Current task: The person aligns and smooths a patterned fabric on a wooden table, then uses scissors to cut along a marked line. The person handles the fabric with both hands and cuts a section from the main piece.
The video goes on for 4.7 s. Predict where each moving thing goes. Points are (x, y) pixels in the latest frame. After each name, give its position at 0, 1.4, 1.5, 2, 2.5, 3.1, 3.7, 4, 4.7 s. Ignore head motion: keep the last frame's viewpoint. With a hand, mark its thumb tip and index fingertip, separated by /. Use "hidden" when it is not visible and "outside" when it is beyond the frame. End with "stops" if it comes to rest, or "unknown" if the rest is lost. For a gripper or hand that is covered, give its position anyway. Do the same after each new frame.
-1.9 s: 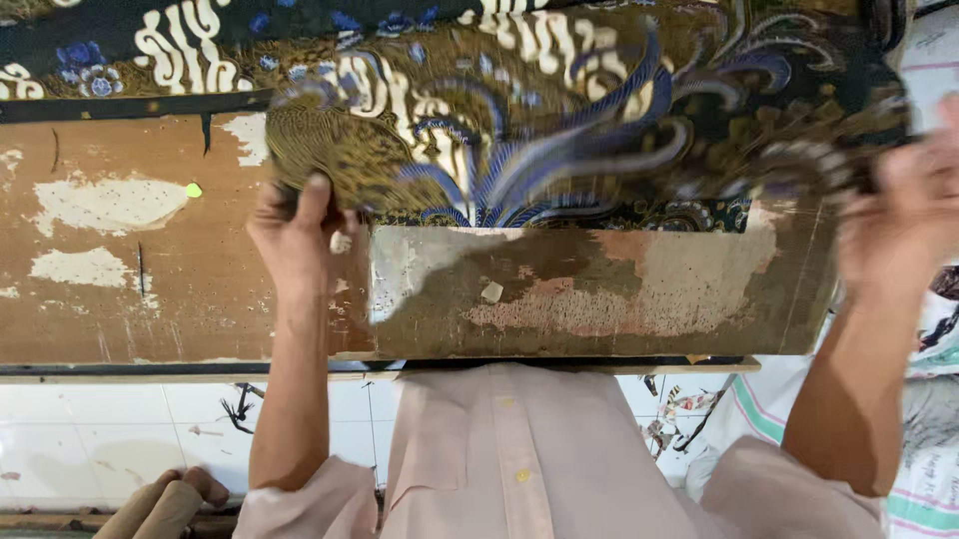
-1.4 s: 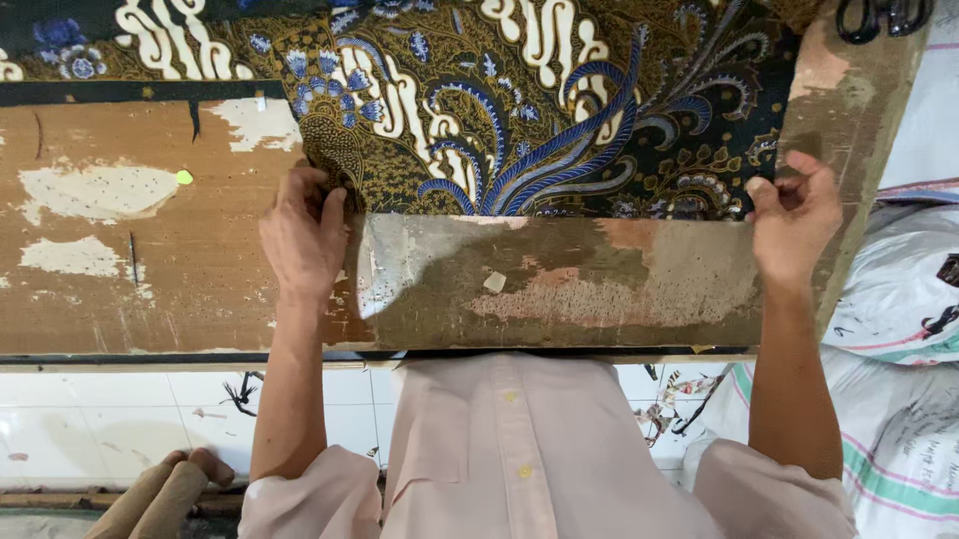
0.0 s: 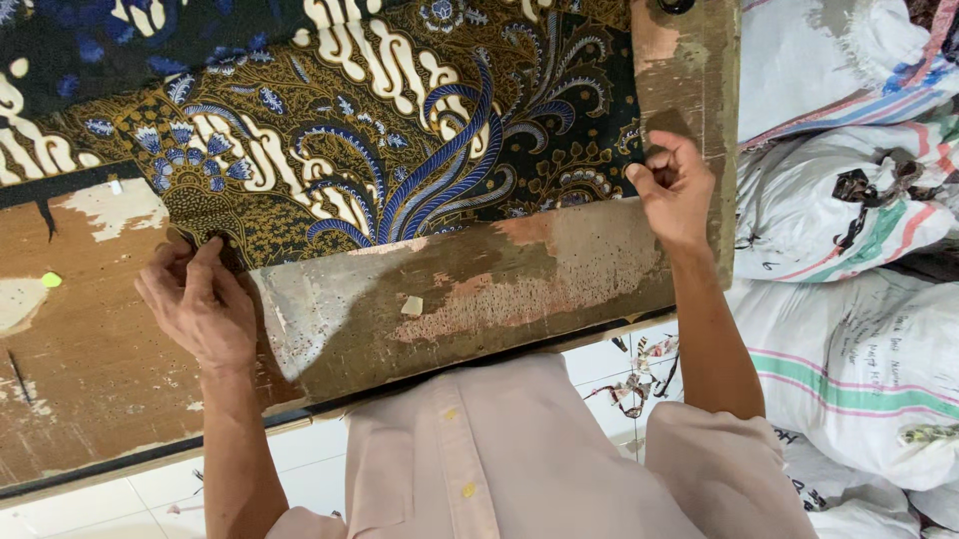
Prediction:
left hand: (211, 268)/(222, 246) (362, 282)/(324, 236) (364, 280)/(328, 236) (366, 282)/(332, 236) (403, 224)/(374, 166) (434, 205)/(409, 143) (479, 234)/(470, 217) (469, 215)/(466, 206) (450, 235)/(467, 219)
right hand: (633, 166)/(648, 139) (222, 135)/(169, 107) (241, 175)/(195, 166) (302, 177)/(267, 154) (455, 113)/(430, 86) (584, 153)/(599, 106) (529, 203)/(541, 196) (564, 200)/(565, 188) (628, 197)/(611, 189)

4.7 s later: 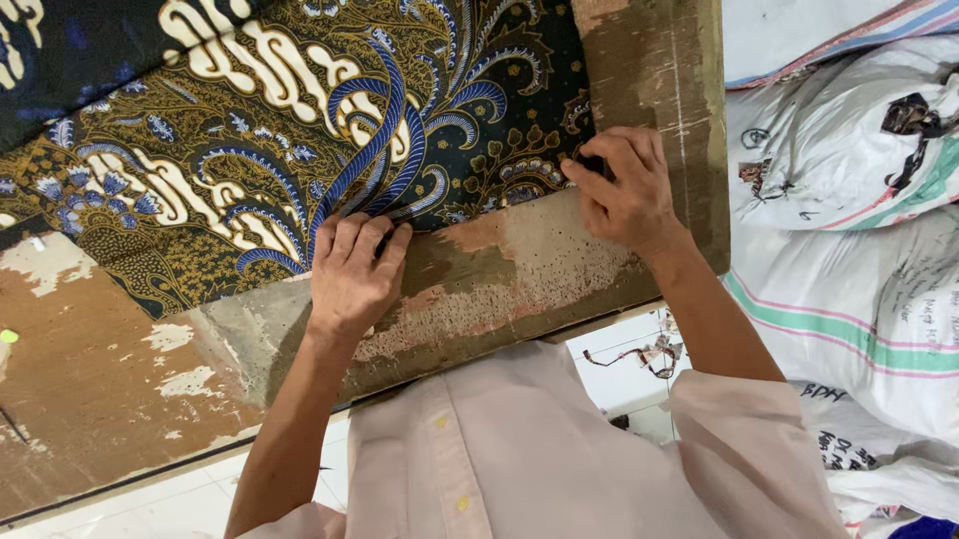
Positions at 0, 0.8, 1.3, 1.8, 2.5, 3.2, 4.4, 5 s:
batik fabric panel: (330, 142) (326, 147) (304, 161) (289, 177) stops
batik fabric panel: (97, 42) (97, 42) (97, 42) (97, 42) (97, 42) (97, 42) (97, 42) outside
left hand: (394, 241)/(406, 224) (224, 310)/(215, 295) (189, 339)/(183, 316) (245, 286)/(206, 254) (371, 265)/(321, 207) (317, 265)/(249, 226) (332, 212)/(272, 152) (411, 236)/(364, 159)
right hand: (588, 171)/(566, 166) (525, 187)/(511, 177) (533, 178)/(516, 165) (501, 176)/(476, 140) (375, 107)/(353, 69) (187, 209)/(127, 190) (484, 84)/(498, 34) outside

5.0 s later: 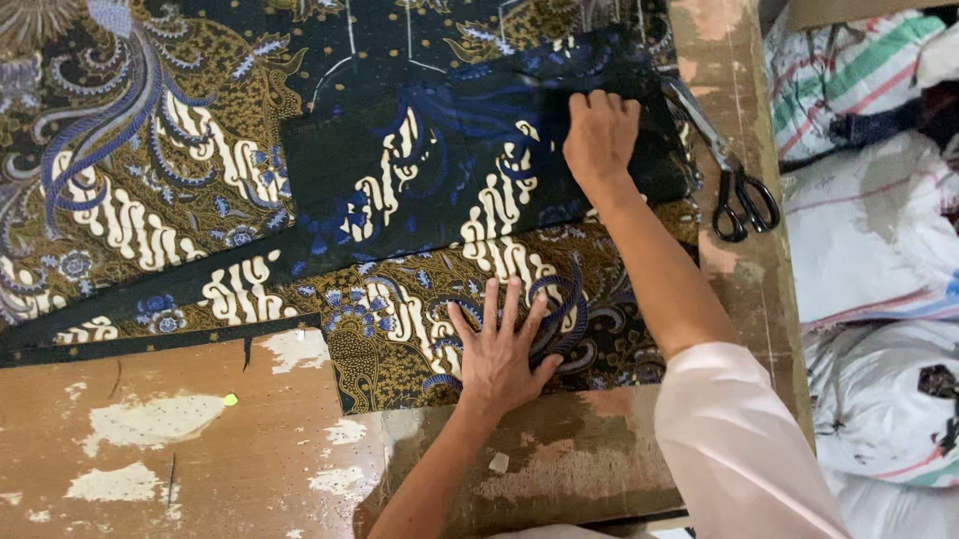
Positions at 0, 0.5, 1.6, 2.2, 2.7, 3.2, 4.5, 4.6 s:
batik fabric panel: (479, 153) (490, 258) (506, 292) (505, 299) (508, 300) (521, 301) (516, 307) (516, 307)
left hand: (555, 358)/(539, 296) (387, 224)/(408, 184) (340, 371)/(343, 361) (354, 381)/(347, 375) (363, 376)/(353, 371) (347, 378)/(344, 376) (529, 363)/(497, 300) (530, 363)/(498, 301)
right hand: (584, 117)/(578, 105) (612, 266)/(605, 257) (661, 340)/(629, 307) (671, 336)/(659, 334) (721, 349)/(708, 326) (705, 348)/(714, 333) (563, 326)/(557, 306) (559, 313)/(557, 297)

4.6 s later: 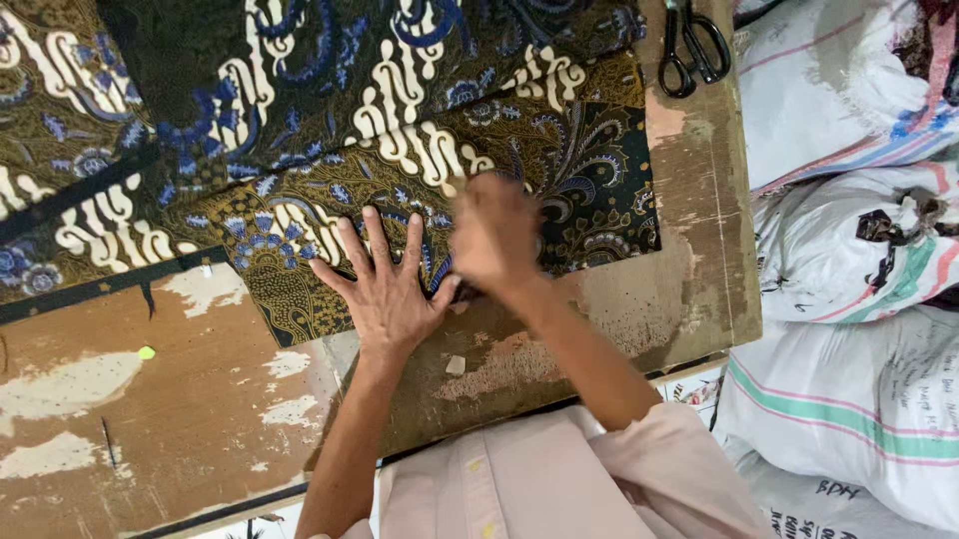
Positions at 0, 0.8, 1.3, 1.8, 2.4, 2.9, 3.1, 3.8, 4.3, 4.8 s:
batik fabric panel: (382, 67) (382, 67) (382, 67) (371, 37) (399, 105) (437, 215) (432, 213) (442, 207) (441, 216) (440, 207)
left hand: (459, 278)/(413, 215) (369, 264)/(321, 219) (399, 248)/(346, 203) (513, 271)/(485, 202) (220, 124)/(203, 71) (266, 319)/(271, 316) (267, 317)/(253, 310) (239, 301)/(247, 316) (271, 332)/(261, 325) (274, 338)/(265, 329)
right hand: (485, 219)/(479, 200) (505, 236)/(513, 186) (554, 182)/(574, 135) outside (572, 115)/(554, 96) (619, 236)/(608, 219) (626, 238)/(617, 222) (669, 179)/(685, 149) (634, 215)/(640, 214) (629, 224)/(636, 223)

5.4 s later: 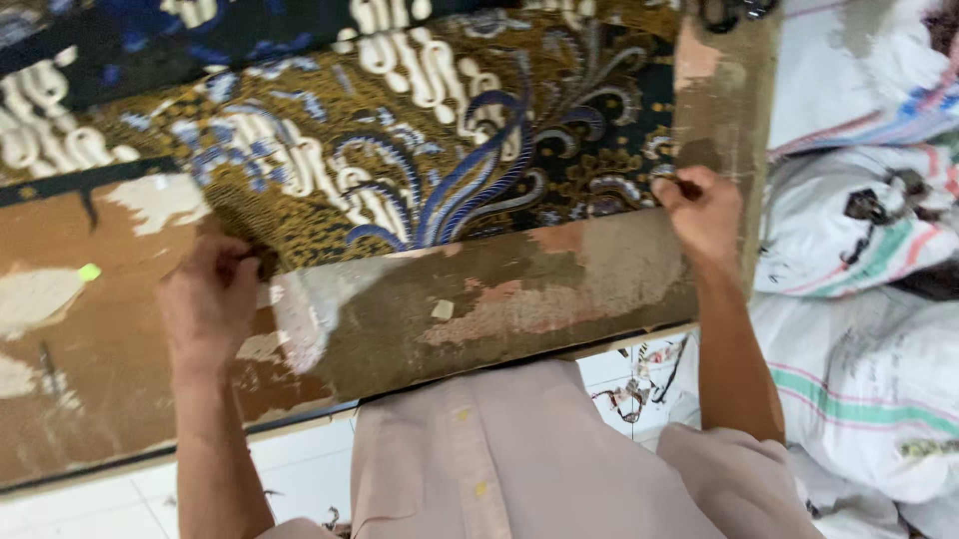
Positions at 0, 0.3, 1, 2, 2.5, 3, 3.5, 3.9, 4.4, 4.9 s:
batik fabric panel: (435, 142) (438, 142) (449, 126) (440, 141) stops
left hand: (248, 261)/(239, 248) (245, 264)/(238, 257) (236, 272)/(231, 260) (249, 260)/(252, 253) (265, 262)/(257, 246) (412, 290)/(370, 229) (414, 299)/(365, 237) (424, 295)/(386, 238) (424, 290)/(387, 226) (416, 199)/(396, 139)
right hand: (661, 183)/(670, 183) (654, 188)/(660, 186) (654, 176)/(663, 177) (662, 190)/(671, 186) (570, 181)/(596, 128) (300, 143)/(292, 130) (210, 141)/(225, 137) (289, 215)/(243, 185) (373, 206)/(345, 163) (513, 176)/(525, 121)

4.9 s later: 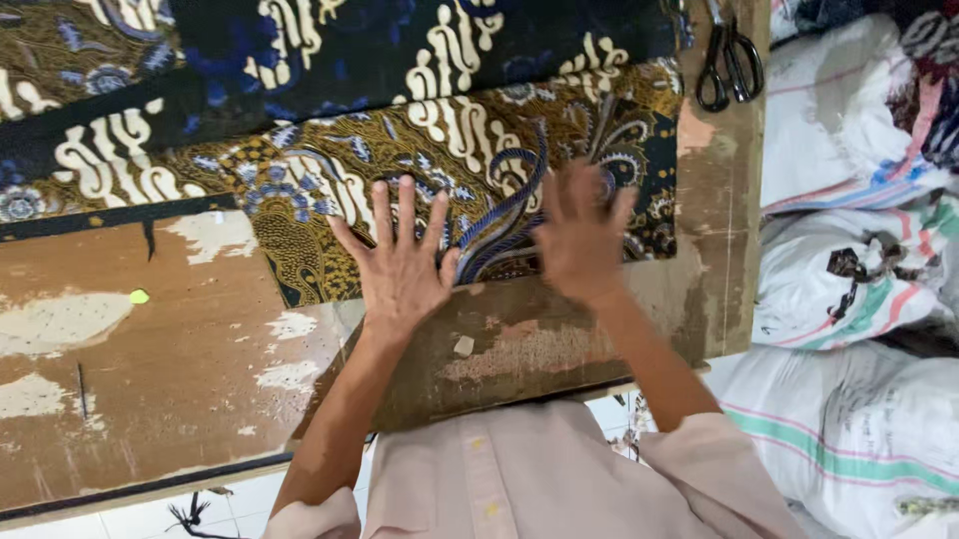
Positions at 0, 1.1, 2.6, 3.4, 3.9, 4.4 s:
batik fabric panel: (427, 48) (427, 48) (461, 171) (461, 192) (466, 196) (454, 192)
left hand: (456, 246)/(441, 192) (488, 230)/(470, 172) (263, 190)/(250, 143) (270, 277)/(272, 265) (277, 291)/(261, 275) (278, 297)/(264, 288)
right hand: (542, 227)/(555, 180) (589, 191)/(609, 145) (645, 200)/(635, 185) (645, 201)/(649, 189) (659, 219)/(660, 213) (653, 225)/(663, 212)

